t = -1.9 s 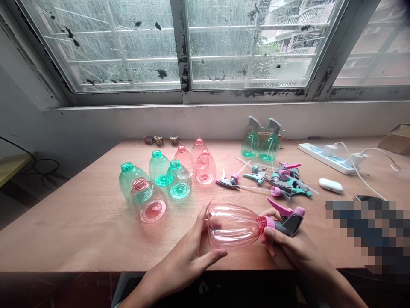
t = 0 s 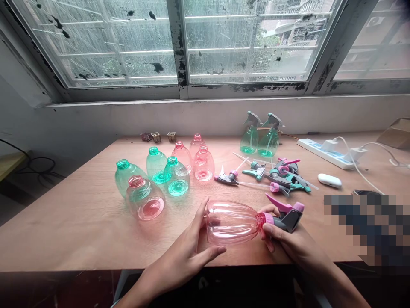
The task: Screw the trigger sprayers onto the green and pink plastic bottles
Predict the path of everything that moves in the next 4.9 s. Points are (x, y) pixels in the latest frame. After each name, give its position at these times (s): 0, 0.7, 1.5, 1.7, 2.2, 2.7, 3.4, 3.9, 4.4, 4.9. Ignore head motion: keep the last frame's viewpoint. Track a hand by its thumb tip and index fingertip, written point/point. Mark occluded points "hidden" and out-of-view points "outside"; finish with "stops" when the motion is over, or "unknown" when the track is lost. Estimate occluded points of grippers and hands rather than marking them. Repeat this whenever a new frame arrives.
left hand: (221, 248)/(206, 200) (220, 247)/(207, 199) (221, 248)/(207, 202) (221, 250)/(209, 203) (220, 249)/(206, 199) (219, 240)/(206, 200) (223, 247)/(206, 200) (222, 248)/(205, 197) (222, 252)/(209, 201) (225, 257)/(207, 202)
right hand: (262, 221)/(260, 217) (262, 221)/(261, 218) (262, 221)/(261, 217) (264, 219)/(262, 215) (263, 219)/(261, 216) (260, 224)/(256, 224) (259, 227)/(259, 225) (262, 219)/(259, 216) (266, 215)/(263, 215) (262, 220)/(260, 214)

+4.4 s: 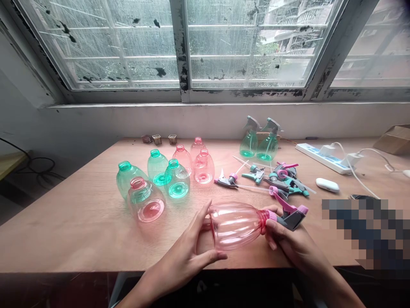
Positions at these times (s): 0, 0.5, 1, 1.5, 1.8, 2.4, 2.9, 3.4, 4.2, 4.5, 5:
pink and grey trigger sprayer: (288, 218) (287, 222) (292, 223) (286, 225) (286, 227) (288, 224) (288, 223) (283, 229) (288, 223) stops
right hand: (265, 218)/(263, 218) (262, 223)/(259, 217) (265, 223)/(262, 217) (260, 229)/(257, 222) (259, 229)/(258, 224) (262, 225)/(258, 221) (262, 223)/(259, 219) (257, 232)/(258, 234) (262, 223)/(259, 219) stops

